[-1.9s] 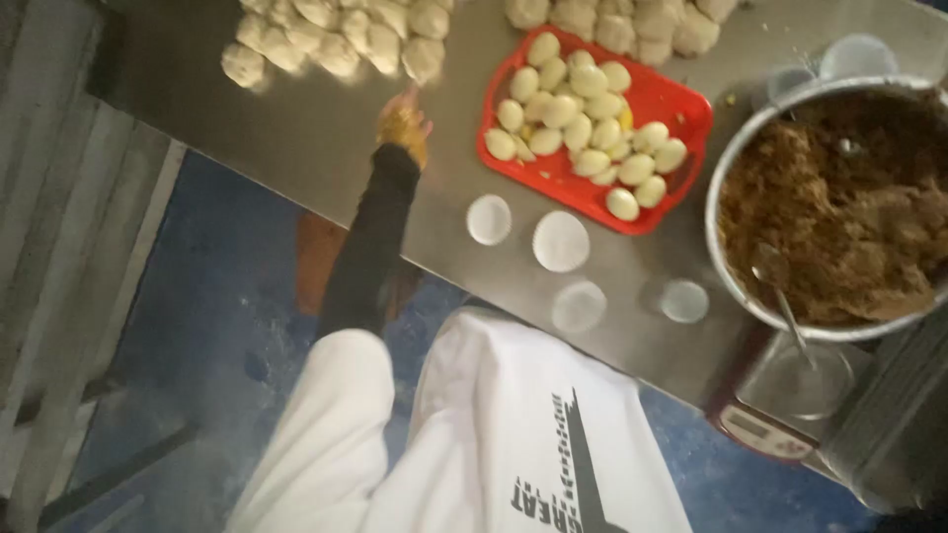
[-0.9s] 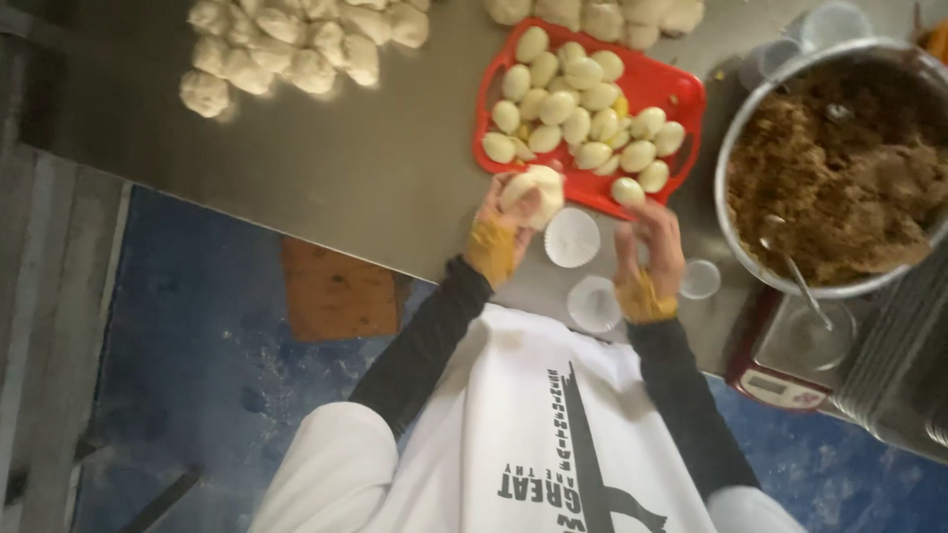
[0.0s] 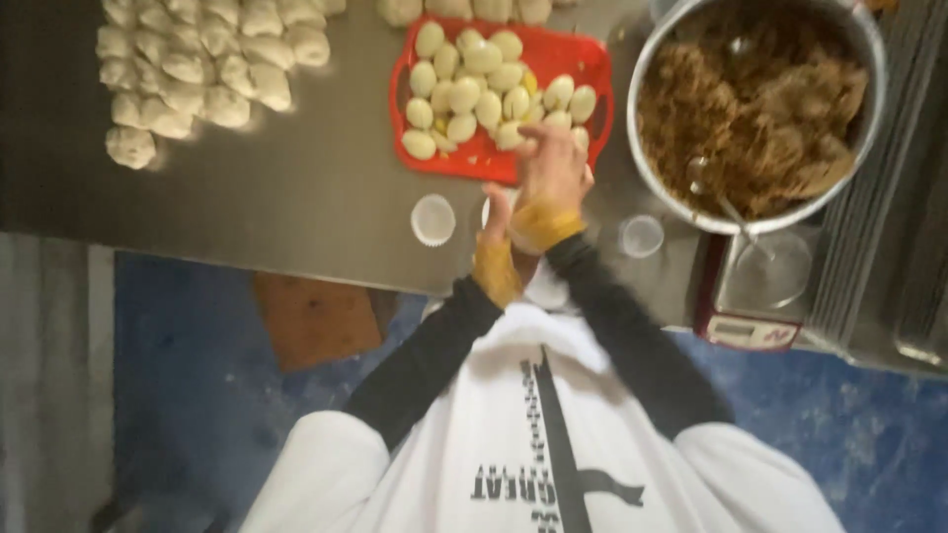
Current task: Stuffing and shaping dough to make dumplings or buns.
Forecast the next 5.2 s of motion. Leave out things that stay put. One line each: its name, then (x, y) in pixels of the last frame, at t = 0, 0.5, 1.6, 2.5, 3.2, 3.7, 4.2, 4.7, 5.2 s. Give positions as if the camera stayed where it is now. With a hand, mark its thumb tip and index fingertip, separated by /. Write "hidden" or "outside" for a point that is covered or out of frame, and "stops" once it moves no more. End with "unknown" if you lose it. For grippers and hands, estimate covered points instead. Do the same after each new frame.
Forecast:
white dough ball: (525, 188) (546, 199) (545, 212) (547, 213) (562, 197) (626, 146) (632, 133) (586, 145) (583, 154)
metal spoon: (726, 204) (726, 204) (726, 204) (786, 155) (735, 177) (730, 163) (666, 169) (687, 196) (689, 204)
left hand: (506, 205)/(529, 169) (534, 198)/(535, 161) (535, 205)/(550, 196) (545, 219)/(546, 203) (557, 206)/(557, 180) (603, 132)/(622, 128) (618, 119)/(629, 111) (581, 143)/(587, 130) (575, 155)/(581, 141)
right hand: (520, 151)/(532, 125) (557, 147)/(550, 123) (588, 163)/(583, 163) (794, 189)/(788, 175) (747, 193)/(746, 176) (730, 191)/(733, 168) (690, 204)/(683, 164) (700, 244)/(708, 208) (695, 244)/(705, 206)

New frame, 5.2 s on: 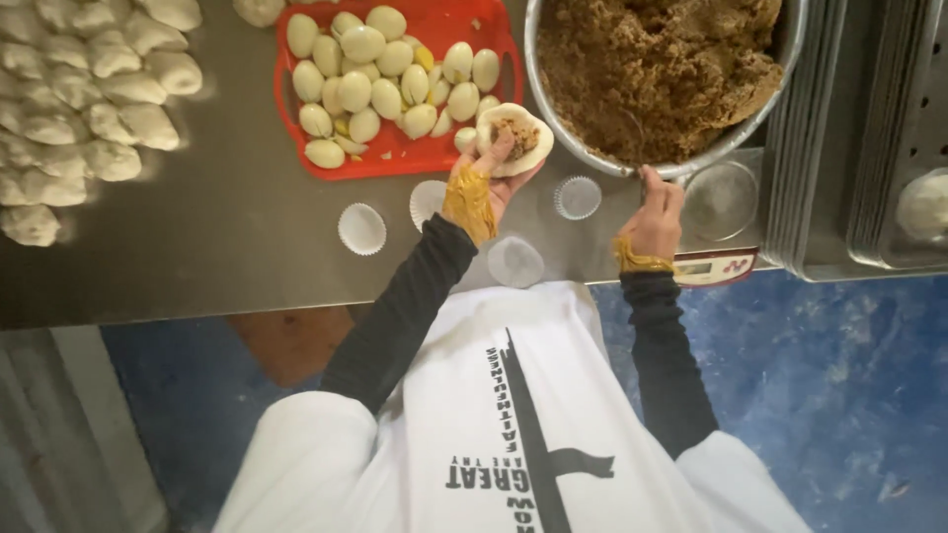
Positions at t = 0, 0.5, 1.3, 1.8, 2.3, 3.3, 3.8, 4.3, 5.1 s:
white dough ball: (514, 139) (511, 159) (439, 221) (428, 231) (432, 230) (376, 235) (381, 224) (382, 224) (399, 222)
metal spoon: (635, 169) (664, 153) (655, 150) (669, 160) stops
boiled egg piece: hidden hidden hidden hidden hidden hidden (449, 37) (447, 30) (371, 211)
left hand: (504, 143)/(510, 126) (501, 155)/(505, 133) (430, 219)/(435, 198) (431, 237)/(424, 213) (425, 227)/(431, 206) (371, 240)/(372, 217) (377, 230)/(377, 206) (368, 227)/(375, 206) (377, 219)/(399, 194)
right hand: (648, 210)/(651, 170) (661, 201)/(665, 168) (654, 191)/(648, 165) (453, 225)/(449, 211) (447, 209)/(449, 204) (453, 63)/(459, 51) (456, 61)/(454, 32) (445, 39)/(451, 21) (403, 221)/(380, 210)

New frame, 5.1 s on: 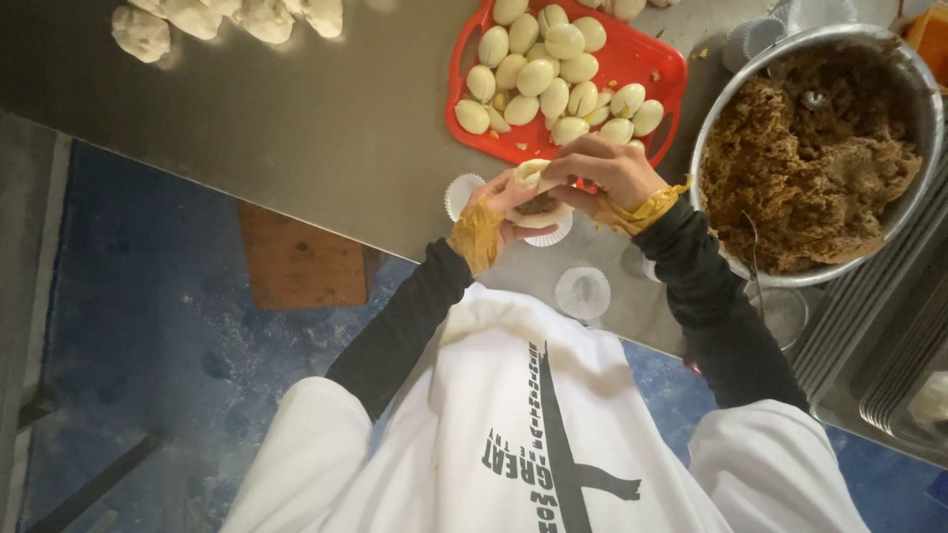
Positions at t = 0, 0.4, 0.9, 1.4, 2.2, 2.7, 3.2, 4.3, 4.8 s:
white dough ball: (538, 195) (541, 193) (550, 191) (557, 186) (562, 193) (574, 194) (573, 195) (564, 180) (562, 181)
boiled egg piece: (536, 173) (557, 184) (558, 186) (563, 183) (558, 188) (567, 190) hidden hidden hidden
left hand: (527, 183)/(546, 171) (540, 184)/(550, 166) (544, 184)/(555, 164) (553, 182)/(559, 157) (574, 203)/(571, 169) (582, 207)/(584, 176) (572, 202)/(581, 169) (565, 184)/(569, 155) (563, 192)/(574, 160)
right hand: (558, 196)/(548, 176) (563, 194)/(554, 177) (579, 179)/(586, 167) (598, 190)/(600, 162) (593, 204)/(597, 193) (600, 200)/(608, 187) (590, 203)/(596, 185) (583, 207)/(600, 200) (587, 196)/(594, 178)

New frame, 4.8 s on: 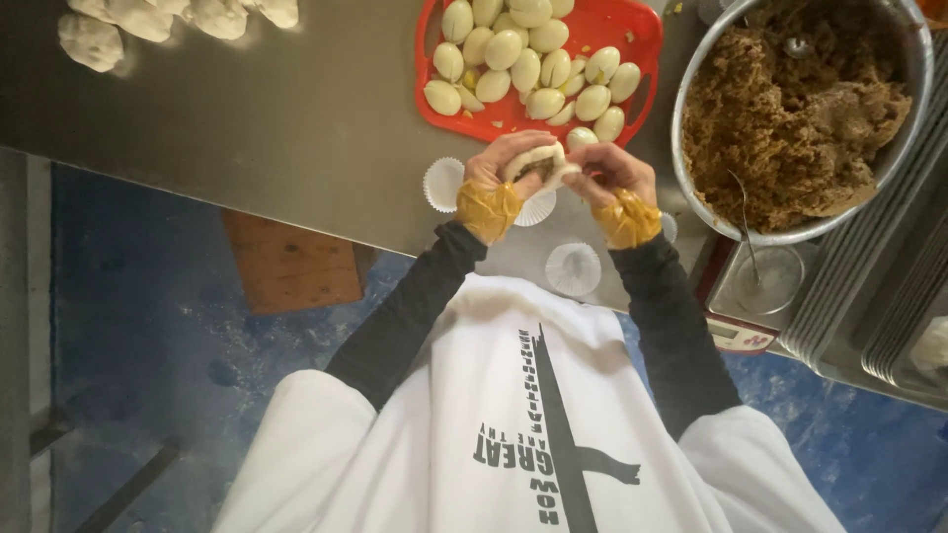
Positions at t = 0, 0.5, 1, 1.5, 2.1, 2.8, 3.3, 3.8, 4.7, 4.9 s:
white dough ball: (539, 166) (539, 163) (541, 159) (546, 151) (545, 149) (554, 151) (539, 160) (545, 167) stops
left hand: (541, 177)/(549, 143) (542, 172)/(555, 136) (543, 166)/(550, 127) (547, 161)/(565, 123) (547, 154)/(555, 116) (505, 128)/(546, 117) (506, 110)/(552, 139) (529, 106)/(567, 156) (506, 98)/(569, 145) (561, 140)/(575, 152)
right hand: (567, 179)/(572, 159) (559, 177)/(572, 157) (564, 179)/(577, 151) (567, 163)/(582, 142) (569, 161)/(584, 148) (577, 161)/(586, 146) (554, 175)/(562, 161) (555, 187)/(564, 166) (560, 188)/(566, 170) (558, 191)/(563, 180)

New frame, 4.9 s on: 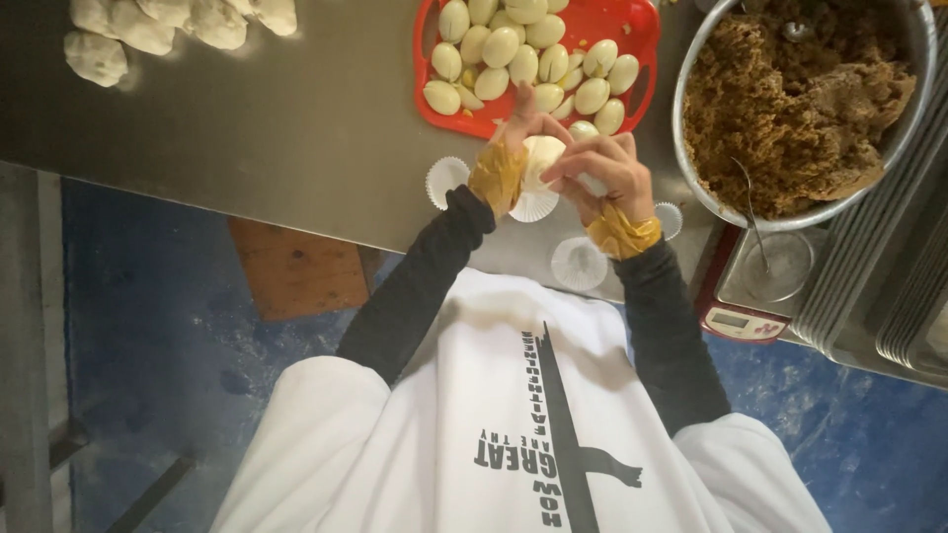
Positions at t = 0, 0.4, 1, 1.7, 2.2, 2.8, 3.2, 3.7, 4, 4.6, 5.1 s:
white dough ball: (542, 161) (535, 177) (517, 243) (539, 190) (539, 184) (583, 202) (684, 247) outside (939, 262) hidden hidden
white paper liner: (578, 264) (578, 264) (578, 264) (578, 264) (578, 264) (578, 264) (578, 264) (578, 264) (578, 264) (702, 270) (516, 139)
white paper liner: (533, 203) (533, 203) (533, 203) (533, 203) (534, 172) (634, 181) (808, 244) outside hidden hidden hidden
left hand: (547, 134)/(566, 144) (532, 97)/(567, 160) (511, 207)/(512, 179) (394, 179)/(413, 178) (491, 152)/(520, 132) (542, 138)/(619, 160) (663, 196)/(675, 173) (626, 176)/(630, 162) (559, 166)/(568, 149) (475, 154)/(502, 153) (378, 138)/(406, 137)
right hand: (550, 185)/(554, 173) (542, 170)/(557, 144) (523, 248)/(522, 216) (545, 208)/(550, 177) (555, 194)/(559, 163) (570, 232)/(614, 181) (681, 267)/(701, 223) outside (941, 282)/outside (671, 278)/(683, 260) (526, 155)/(551, 142)

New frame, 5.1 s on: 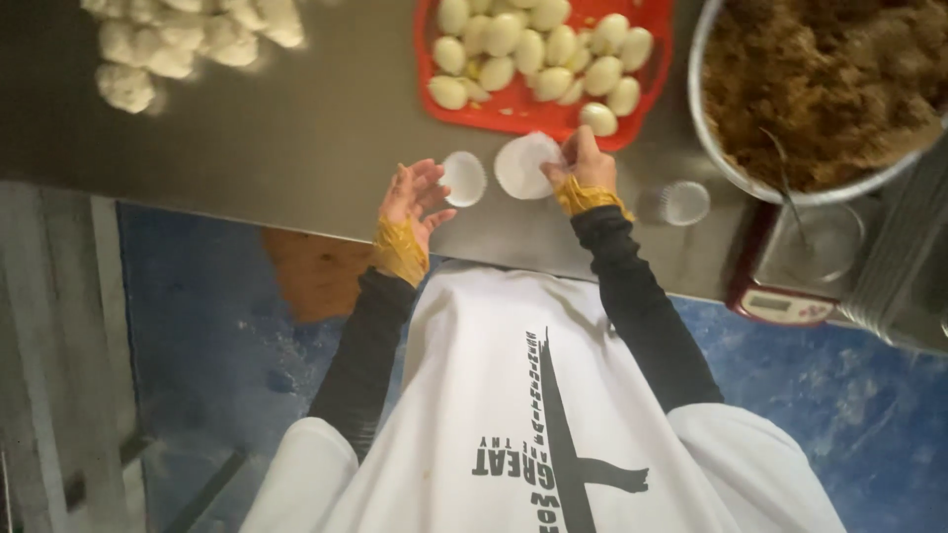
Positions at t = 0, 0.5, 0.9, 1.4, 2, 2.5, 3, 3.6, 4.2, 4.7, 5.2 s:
white dough ball: (126, 87) (126, 87) (162, 90) (395, 133) (478, 151) (562, 170) (565, 176) (566, 194) (571, 171) (586, 188) (555, 170)
metal spoon: (785, 184) (785, 184) (785, 184) (785, 184) (785, 184) (785, 184) (785, 184) (785, 184) (785, 184) (785, 184) (762, 145)
white paper liner: (533, 161) (502, 161) stops
left hand: (398, 171)/(426, 164) (204, 132)/(214, 134) (149, 80)/(144, 92) (405, 145)/(403, 126) (535, 168)/(552, 133) (544, 155)/(575, 138) (558, 157)/(580, 143) (550, 179)/(554, 188) (550, 162)/(568, 140) (566, 191)/(583, 179) (536, 179)/(544, 155)
right hand: (548, 167)/(573, 152) (563, 170)/(591, 141) (588, 181)/(609, 156) (468, 113)/(483, 85) (557, 87)/(559, 65) (596, 83)/(608, 32) (587, 108)/(599, 57) (563, 62)/(581, 27) (605, 136)/(593, 109) (600, 185)/(623, 162) (773, 183)/(778, 167)

